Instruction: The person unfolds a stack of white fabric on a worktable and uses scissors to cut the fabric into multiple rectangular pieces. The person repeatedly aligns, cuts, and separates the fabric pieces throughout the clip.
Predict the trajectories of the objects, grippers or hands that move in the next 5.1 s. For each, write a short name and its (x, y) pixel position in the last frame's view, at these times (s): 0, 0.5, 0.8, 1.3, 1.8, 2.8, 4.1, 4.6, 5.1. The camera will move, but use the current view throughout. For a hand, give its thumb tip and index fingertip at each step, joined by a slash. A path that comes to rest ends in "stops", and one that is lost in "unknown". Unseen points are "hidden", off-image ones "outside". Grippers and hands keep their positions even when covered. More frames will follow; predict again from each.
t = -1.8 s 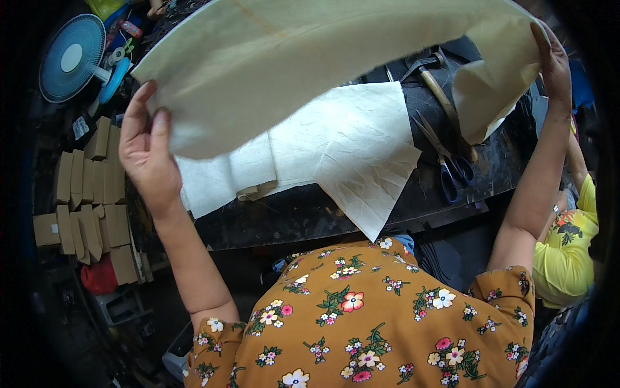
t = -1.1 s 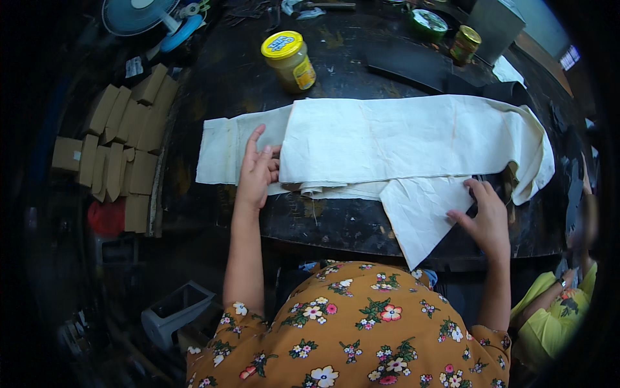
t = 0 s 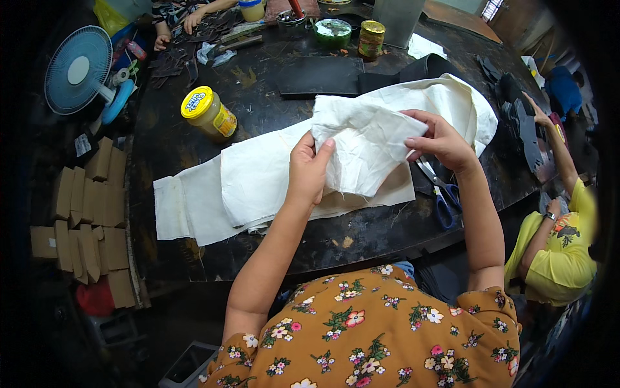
long white fabric strip with orange marks: (397, 99) (397, 99) (397, 99) (397, 99) (330, 150) (346, 145) (333, 158) (335, 157) (328, 153)
blue-handled scissors: (438, 188) (438, 188) (438, 188) (438, 188) (438, 188) (455, 219) (320, 229) (310, 224) (299, 219)
white fabric piece: (363, 144) (347, 140) (349, 139) (343, 99) (338, 83) stops
left hand: (334, 140)/(334, 126) (312, 146)/(309, 128) (310, 151)/(302, 129) (291, 136)/(268, 107) (236, 209)/(209, 189) (312, 183)/(298, 164) (304, 197)/(276, 173) (305, 210)/(278, 184) (301, 216)/(260, 191)
right hand: (405, 139)/(395, 118) (395, 115)/(387, 111) (397, 108)/(388, 104) (388, 69)/(379, 65) (440, 190)/(441, 176) (456, 245)/(464, 236) (331, 243)/(345, 243) (323, 237)/(337, 237) (311, 229)/(321, 228)

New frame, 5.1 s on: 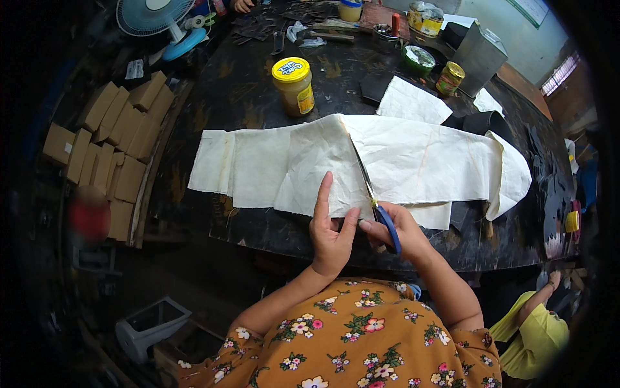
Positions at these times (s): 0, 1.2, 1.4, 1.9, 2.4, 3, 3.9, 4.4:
long white fabric strip with orange marks: (407, 160) (479, 171) stops
blue-handled scissors: (375, 204) (442, 209) (429, 219) stops
white fabric piece: hidden (377, 148) (376, 145) (375, 149) (375, 151) (376, 152) (376, 194) (380, 208)
left hand: (355, 208)/(328, 172) (373, 159)/(362, 123) (372, 157)/(359, 122) (372, 158)/(360, 123) (372, 163)/(361, 127) (373, 164)/(361, 128) (368, 226)/(367, 191) (363, 241)/(368, 206)
right hand: (361, 222)/(366, 226) (461, 242)/(414, 244) (450, 250)/(407, 255) (448, 250)/(407, 257) (446, 250)/(404, 258) (447, 251)/(403, 257) (438, 232)/(414, 253) (435, 225)/(413, 241)

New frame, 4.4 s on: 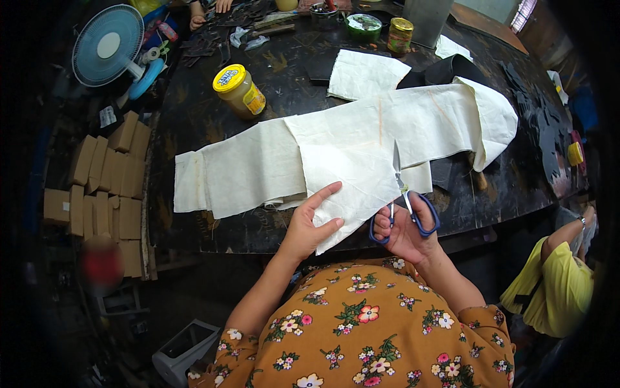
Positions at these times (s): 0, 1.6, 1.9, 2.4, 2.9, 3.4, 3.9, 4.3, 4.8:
long white fabric strip with orange marks: (417, 124) (417, 124) (417, 124) (397, 123) (407, 133) (421, 143) (426, 142) stops
blue-handled scissors: (402, 188) (403, 205) (410, 212) (392, 197) (398, 205) (403, 202) (409, 204) (405, 201) (402, 182)
white fabric piece: (349, 186) (301, 71) (295, 82) stops
left hand: (342, 223)/(339, 187) (303, 89)/(272, 72) (347, 164)/(343, 131) (369, 183)/(378, 172) (374, 200)/(387, 189) (375, 220)/(391, 212) (378, 150)/(378, 142) (375, 156)/(378, 147) (378, 164)/(383, 155)
right hand: (412, 190)/(391, 213) (416, 218)/(400, 238) (420, 222)/(402, 242) (393, 204)/(381, 225) (397, 215)/(389, 234) (397, 218)/(396, 233) (403, 220)/(402, 233) (396, 218)/(400, 230) (393, 203)/(397, 214)

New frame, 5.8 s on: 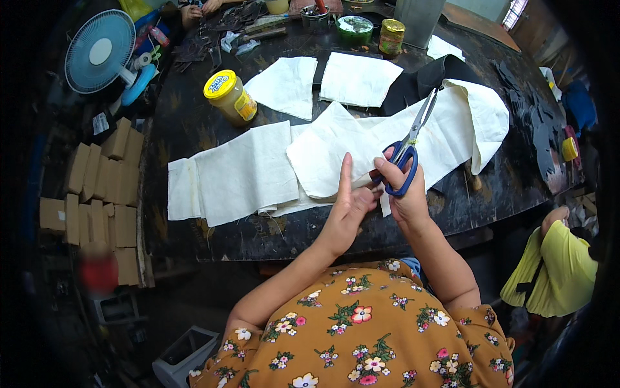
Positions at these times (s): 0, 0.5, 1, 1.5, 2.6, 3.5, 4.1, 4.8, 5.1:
blue-handled scissors: (411, 139) (390, 210) (397, 209) (399, 207) (400, 201) (400, 169) (407, 157) stops
white fabric piece: (331, 150) (322, 141) (329, 143) (334, 147) (354, 162) (360, 168) (316, 94) (282, 88) (277, 87)
left hand: (366, 183)/(345, 157) (337, 146)/(340, 131) (347, 153)/(349, 136) (362, 166)/(344, 140) (382, 203)/(366, 169) (348, 204)/(357, 186) (322, 110)/(339, 75) (259, 85)/(279, 73) (255, 83)/(269, 71)
right hand: (380, 160)/(386, 156) (401, 242)/(386, 243) (406, 233)/(390, 238) (424, 223)/(386, 241) (402, 215)/(388, 229) (391, 187)/(387, 192) (408, 171)/(400, 185) (416, 171)/(404, 185) (415, 171)/(403, 184)

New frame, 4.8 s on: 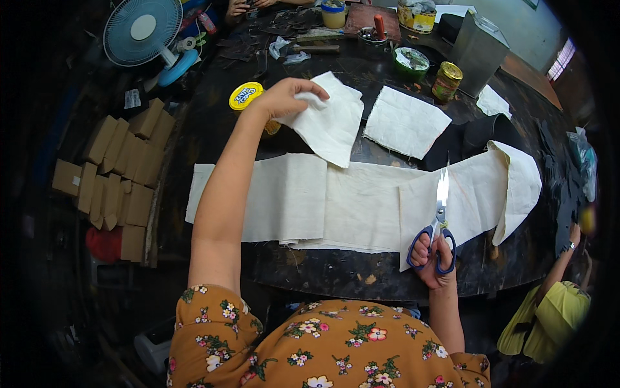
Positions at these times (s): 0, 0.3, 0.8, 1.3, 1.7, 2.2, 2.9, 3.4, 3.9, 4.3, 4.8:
long white fabric strip with orange marks: (470, 194) (470, 194) (471, 197) (416, 193) (403, 207) (403, 205) (401, 204) (401, 203) (406, 202) (411, 205) (450, 217)
blue-handled scissors: (440, 217) (439, 216) (437, 218) (511, 223) (424, 286) (402, 290) (384, 269) (382, 253) (384, 238) (383, 221) (401, 238)
white fabric piece: (327, 118) (321, 111) (315, 113) stops
left hand: (304, 108)/(326, 99) (299, 101)/(316, 91) (398, 189)/(390, 172) (324, 172)/(328, 151) (277, 226)/(267, 195) (368, 225)/(363, 204) (365, 231)/(355, 205) (367, 236)/(356, 207) (364, 240)/(359, 214) (358, 240)/(344, 210) (325, 206)/(317, 180)
right hand: (442, 233)/(427, 243) (441, 233)/(426, 243) (440, 234)/(424, 243) (506, 228)/(499, 236) (428, 305)/(424, 306) (404, 304)/(397, 311) (371, 289)/(377, 295) (367, 273)/(375, 279) (371, 255)/(376, 261) (369, 239)/(375, 246) (402, 262)/(385, 269)

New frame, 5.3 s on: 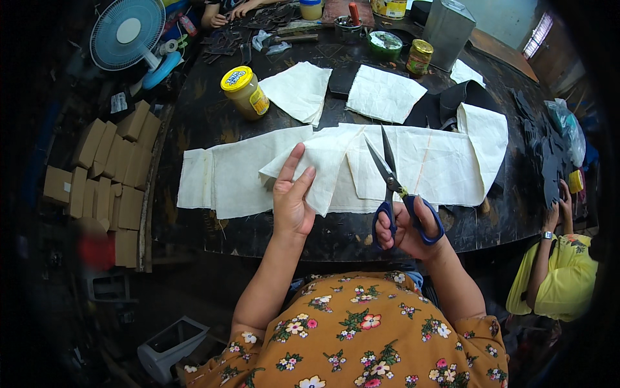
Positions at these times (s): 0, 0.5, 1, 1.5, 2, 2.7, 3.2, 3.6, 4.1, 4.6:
long white fabric strip with orange marks: (436, 165) (436, 165) (436, 165) (436, 165) (436, 165) (436, 165) (438, 167) (431, 167) (450, 173) (451, 178)
blue-handled scissors: (394, 185) (393, 193) (396, 202) (401, 200) (415, 187) (423, 188) (423, 243) (423, 246) (429, 266) (443, 263)
white fabric piece: (318, 163) (328, 169) (340, 175) (352, 186) (345, 159) (304, 88) stops
left hand: (314, 170)/(304, 145) (321, 190)/(314, 160) (327, 205)/(326, 176) (335, 216)/(337, 185) (337, 170)/(322, 120) (322, 114)/(295, 89) (371, 148)/(366, 118) (397, 147)/(395, 128) (424, 156)/(444, 132) (418, 179)/(431, 161)
right hand: (421, 193)/(388, 225) (424, 193)/(387, 230) (400, 222)/(391, 239) (396, 217)/(391, 228) (412, 202)/(406, 214) (433, 196)/(414, 211) (432, 254)/(414, 271) (429, 257)/(413, 273) (428, 292)/(421, 287) (443, 293)/(426, 280)

